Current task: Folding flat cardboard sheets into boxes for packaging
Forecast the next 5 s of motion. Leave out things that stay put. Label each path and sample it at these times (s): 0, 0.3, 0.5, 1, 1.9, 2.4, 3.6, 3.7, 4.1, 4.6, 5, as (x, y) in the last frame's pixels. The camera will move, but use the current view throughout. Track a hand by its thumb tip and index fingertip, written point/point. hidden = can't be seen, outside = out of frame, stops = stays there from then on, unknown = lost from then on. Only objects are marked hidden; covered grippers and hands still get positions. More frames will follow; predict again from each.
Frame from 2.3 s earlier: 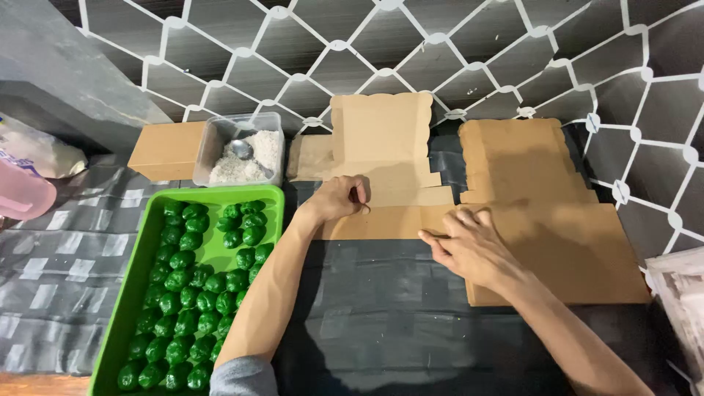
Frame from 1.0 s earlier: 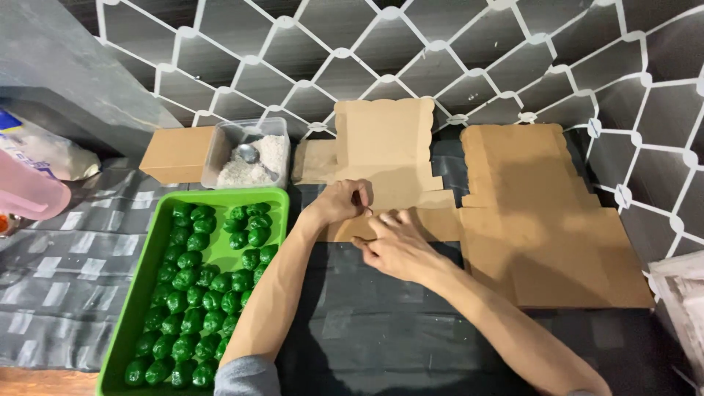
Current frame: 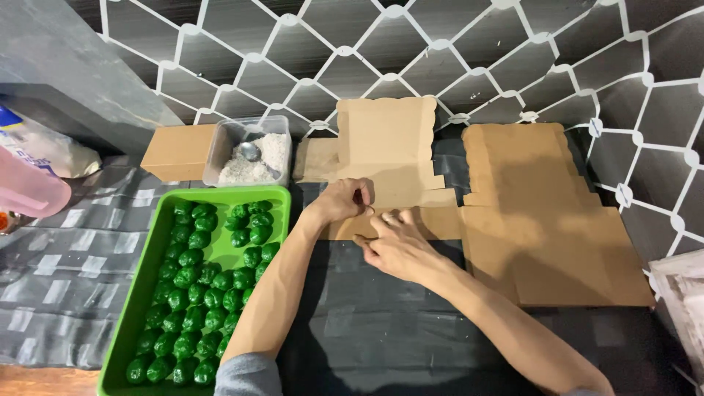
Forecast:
right hand: (362, 248)/(382, 254) (393, 245)/(407, 259) (438, 247)/(450, 253) (362, 247)/(376, 250) (396, 243)/(413, 255) (385, 246)/(399, 248) (403, 249)/(415, 254) (420, 246)/(439, 254) (377, 247)/(395, 257) (407, 248)/(421, 258) (402, 247)/(420, 259)

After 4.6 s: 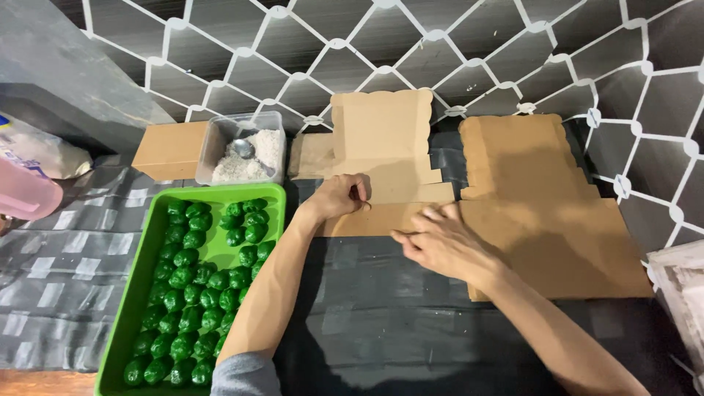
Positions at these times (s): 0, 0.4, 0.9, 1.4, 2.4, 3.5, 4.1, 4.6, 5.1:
right hand: (404, 244)/(418, 254) (399, 243)/(418, 255) (372, 245)/(388, 249) (411, 244)/(428, 257) (414, 242)/(432, 253) (399, 238)/(419, 247) (394, 237)/(405, 249) (389, 237)/(404, 241) (389, 244)/(407, 251)

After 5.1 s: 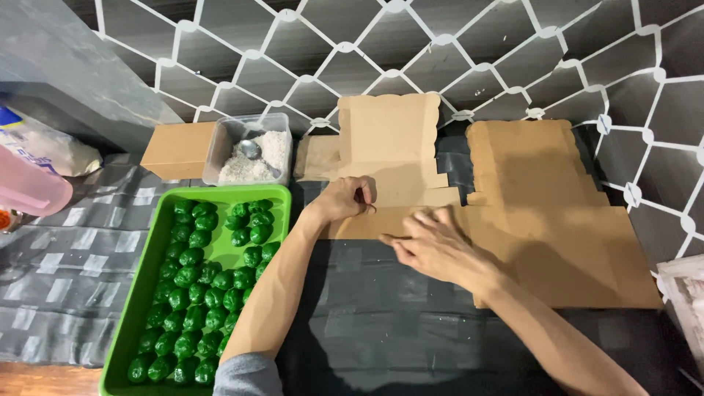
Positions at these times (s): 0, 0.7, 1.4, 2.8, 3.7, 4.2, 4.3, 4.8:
right hand: (395, 248)/(412, 255) (364, 247)/(382, 250) (411, 244)/(427, 259) (361, 248)/(378, 251) (356, 247)/(376, 254) (442, 244)/(454, 250) (429, 245)/(435, 250) (365, 248)/(382, 251)

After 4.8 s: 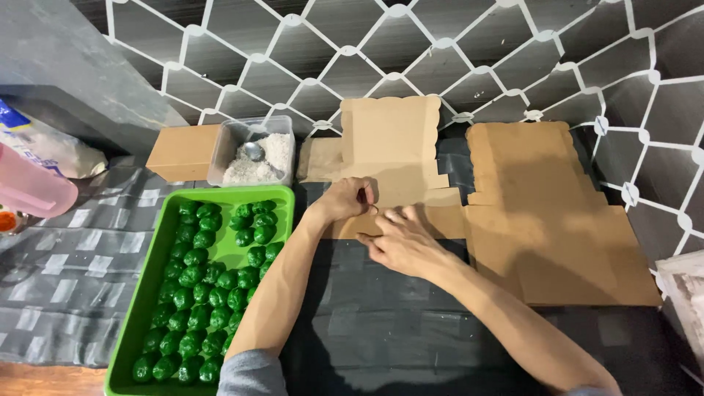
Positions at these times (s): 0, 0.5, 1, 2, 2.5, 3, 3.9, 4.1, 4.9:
flat light-brown cardboard box blank: (391, 180) (389, 180) (389, 179) (390, 179) (389, 182) (381, 195) (373, 199) stops
left hand: (371, 208)/(372, 203) (374, 211)/(373, 204) (370, 209)/(372, 204) (373, 210)/(373, 203) (384, 210)/(383, 199) (393, 261)/(404, 244) (412, 187)/(404, 178) (413, 187)/(405, 178) (400, 185)/(406, 178)
right hand: (367, 247)/(383, 250) (424, 248)/(438, 258) (373, 243)/(389, 255) (369, 247)/(384, 249) (442, 248)/(441, 237) (450, 248)/(452, 227) (434, 224)/(433, 206) (438, 222)/(441, 199) (405, 237)/(410, 229)

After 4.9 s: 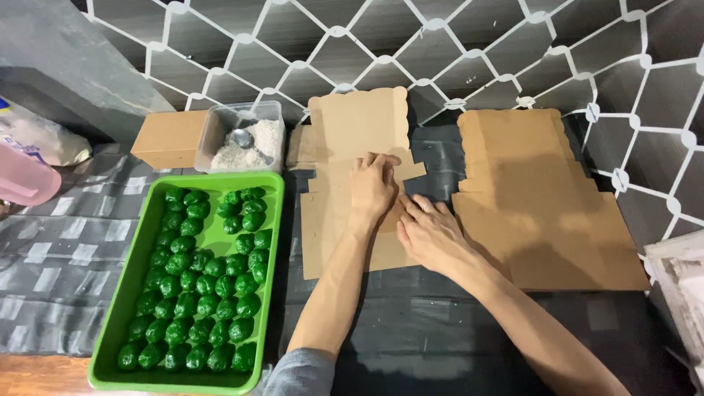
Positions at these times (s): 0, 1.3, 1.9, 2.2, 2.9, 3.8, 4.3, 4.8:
right hand: (394, 224)/(400, 216) (410, 241)/(408, 228) (401, 213)/(406, 210) (409, 249)/(408, 229) (398, 233)/(403, 225) (407, 242)/(408, 227) (396, 210)/(398, 199) (406, 237)/(407, 222)

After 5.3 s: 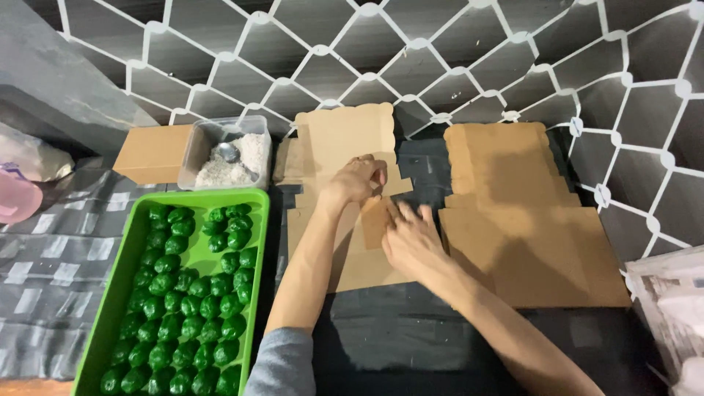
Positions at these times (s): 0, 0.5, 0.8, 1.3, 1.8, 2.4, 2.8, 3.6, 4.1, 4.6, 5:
right hand: (388, 236)/(389, 219) (387, 231)/(389, 213) (389, 243)/(388, 221) (380, 226)/(384, 211) (395, 263)/(397, 246) (386, 240)/(389, 223) (393, 248)/(393, 233) (387, 244)/(390, 236) (388, 257)/(391, 240) (382, 223)/(385, 208) (395, 266)/(397, 247)

